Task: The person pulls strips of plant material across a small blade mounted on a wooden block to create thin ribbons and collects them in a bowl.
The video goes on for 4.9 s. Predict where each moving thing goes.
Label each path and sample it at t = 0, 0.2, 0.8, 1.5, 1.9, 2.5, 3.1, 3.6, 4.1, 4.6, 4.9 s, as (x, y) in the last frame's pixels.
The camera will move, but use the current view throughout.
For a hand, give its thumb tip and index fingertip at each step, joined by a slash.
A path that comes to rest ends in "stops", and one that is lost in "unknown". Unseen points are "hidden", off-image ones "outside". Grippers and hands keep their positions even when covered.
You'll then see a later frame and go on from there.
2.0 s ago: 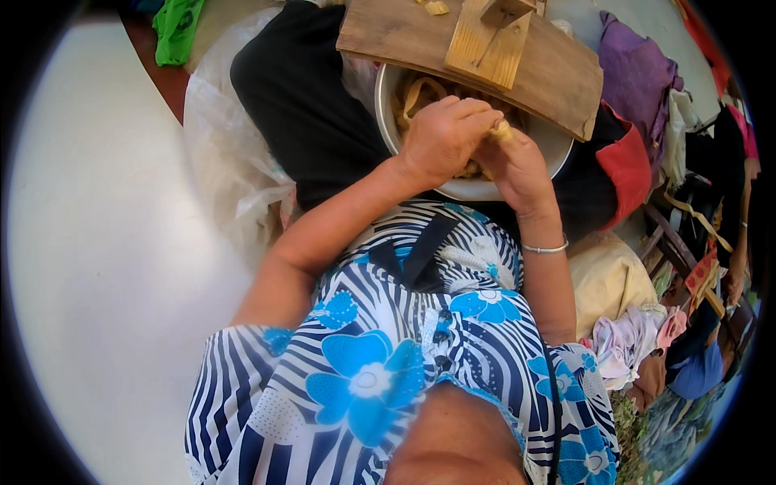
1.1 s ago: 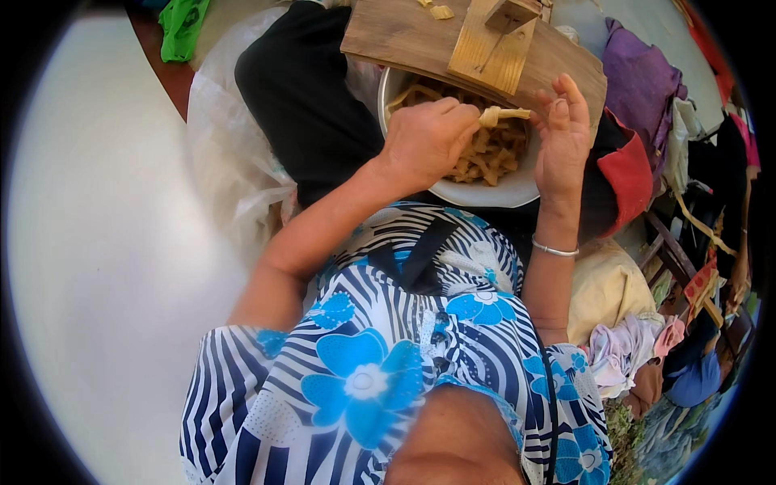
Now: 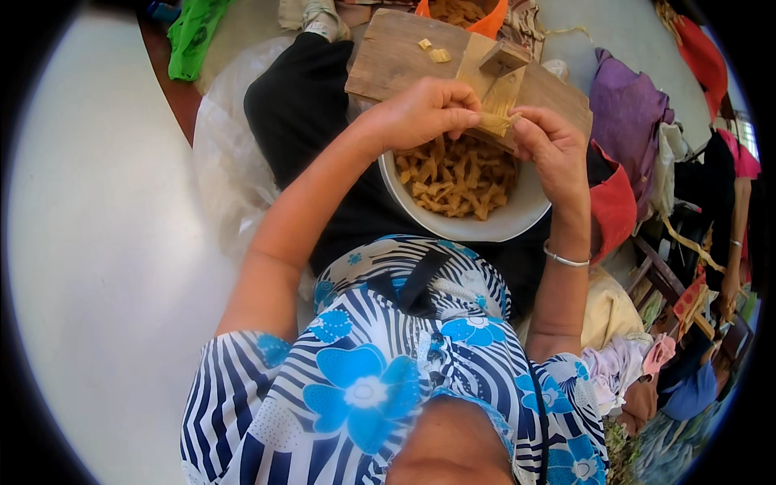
pale yellow strip: (491, 122) (484, 98) (434, 144) (559, 175) (507, 144) (492, 163) (484, 175) (489, 138) (481, 88) (460, 164) (458, 192)
left hand: (474, 119)/(473, 121) (465, 94)/(465, 98) (456, 104)/(451, 105) (525, 166)/(534, 167) (494, 164)/(496, 162) (493, 171)/(495, 154) (463, 174)/(461, 188) (471, 137)/(473, 132) (470, 81)/(471, 80) (479, 116)/(478, 115) (491, 141)/(480, 152)
right hand: (517, 120)/(508, 112) (521, 107)/(514, 101) (517, 119)/(524, 110) (544, 161)/(530, 140) (511, 147)/(511, 140) (486, 164)/(480, 155) (507, 162)/(509, 146) (514, 138)/(507, 137) (517, 104)/(514, 101) (509, 119)/(511, 113) (467, 189)/(465, 204)

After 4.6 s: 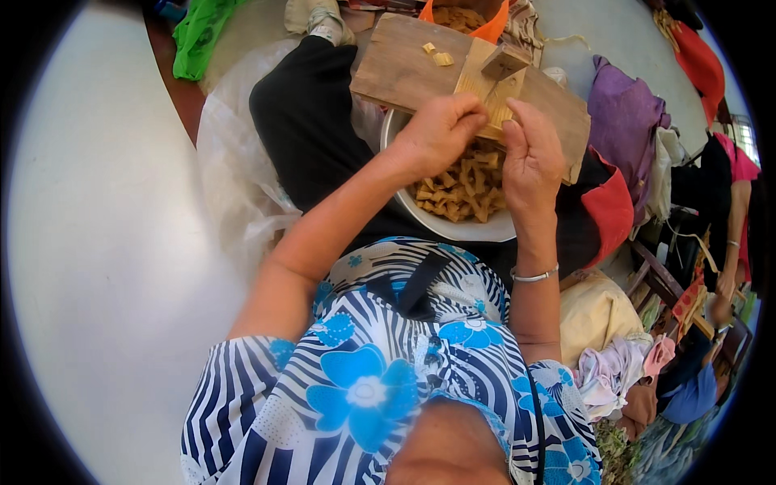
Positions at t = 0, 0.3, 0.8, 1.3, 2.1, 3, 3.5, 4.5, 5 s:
pale yellow strip: (463, 164) (461, 190) (533, 138) (493, 168) (492, 169) (489, 131) (433, 139) (545, 174) (492, 177)
left hand: (482, 117)/(480, 117) (493, 140)/(483, 151) (531, 168)/(539, 148) (475, 174)/(486, 159) (485, 163)/(486, 173) (467, 128)/(468, 125) (463, 76)/(462, 73) (523, 196)/(537, 174) (472, 181)/(474, 177)
right hand: (511, 120)/(513, 115) (470, 187)/(467, 202) (529, 145)/(532, 122) (492, 168)/(482, 175) (503, 168)/(501, 166) (525, 135)/(519, 130) (511, 105)/(509, 103) (530, 173)/(524, 147) (489, 173)/(484, 178)

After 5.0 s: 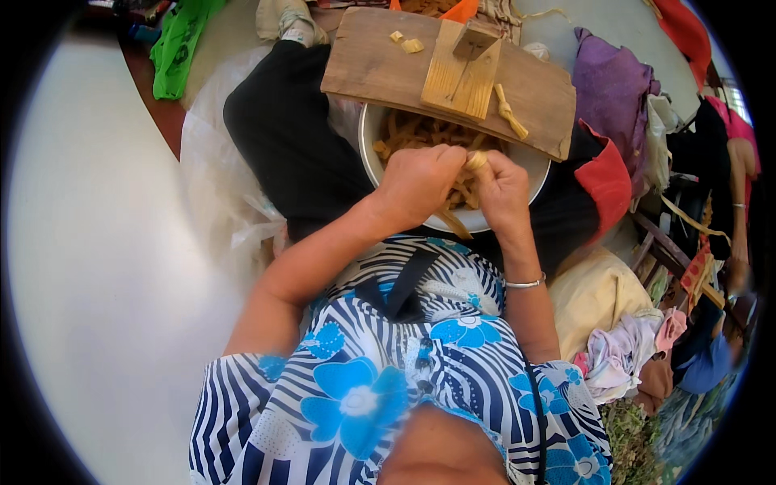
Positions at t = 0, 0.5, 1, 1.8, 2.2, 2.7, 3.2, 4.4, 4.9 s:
pale yellow strip: (475, 162) (482, 152) (481, 134) (467, 119) (460, 79) (430, 121) (446, 160) (497, 136) (479, 155)
left hand: (454, 170)/(456, 165) (467, 161)/(481, 137) (475, 132)/(471, 133) (446, 117)/(451, 117) (440, 71)/(441, 73) (440, 85)/(450, 89) (442, 171)/(442, 165) (488, 162)/(498, 146) (451, 163)/(456, 152)
right hand: (472, 159)/(468, 164) (484, 146)/(461, 141) (485, 140)/(483, 134) (492, 116)/(483, 113) (491, 86)/(488, 86) (484, 134)/(475, 120) (473, 171)/(475, 162) (491, 137)/(490, 114) (472, 153)/(466, 158)

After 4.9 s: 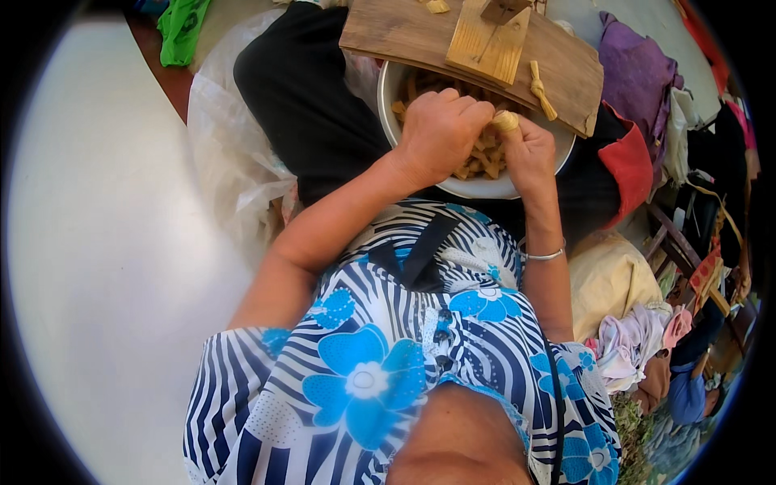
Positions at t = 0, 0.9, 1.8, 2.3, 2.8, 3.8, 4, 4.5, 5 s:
pale yellow strip: (504, 121) (513, 118) (513, 119) (507, 103) (487, 53) hidden hidden hidden hidden
long pale yellow strip: hidden hidden hidden hidden hidden hidden hidden (427, 139) (462, 151)
left hand: (475, 127)/(481, 116) (490, 123)/(494, 127) (486, 103)/(476, 131) (500, 95)/(489, 116) (467, 42)/(471, 49) outside outside (418, 119)/(419, 114) (459, 114)/(471, 103)
right hand: (497, 119)/(490, 124) (527, 110)/(523, 106) (539, 127)/(529, 130) (524, 106)/(515, 106) (516, 60)/(509, 61) (557, 104)/(557, 95) (555, 100)/(560, 94) (438, 140)/(446, 142) (454, 168)/(446, 168)

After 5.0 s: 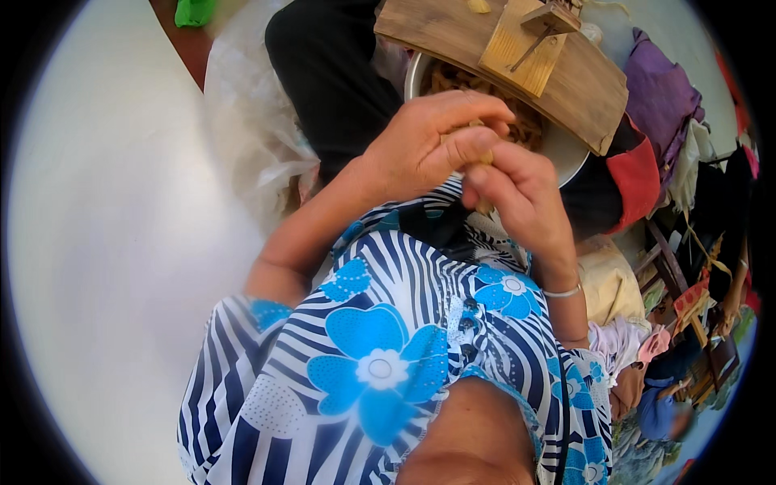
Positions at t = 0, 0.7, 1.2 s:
long pale yellow strip: (484, 164) (497, 123) (553, 184)
left hand: (488, 134)/(500, 121) (338, 46)/(337, 52) (548, 200)/(570, 167)
right hand: (473, 176)/(466, 173) (623, 221)/(623, 214) (543, 183)/(548, 179)

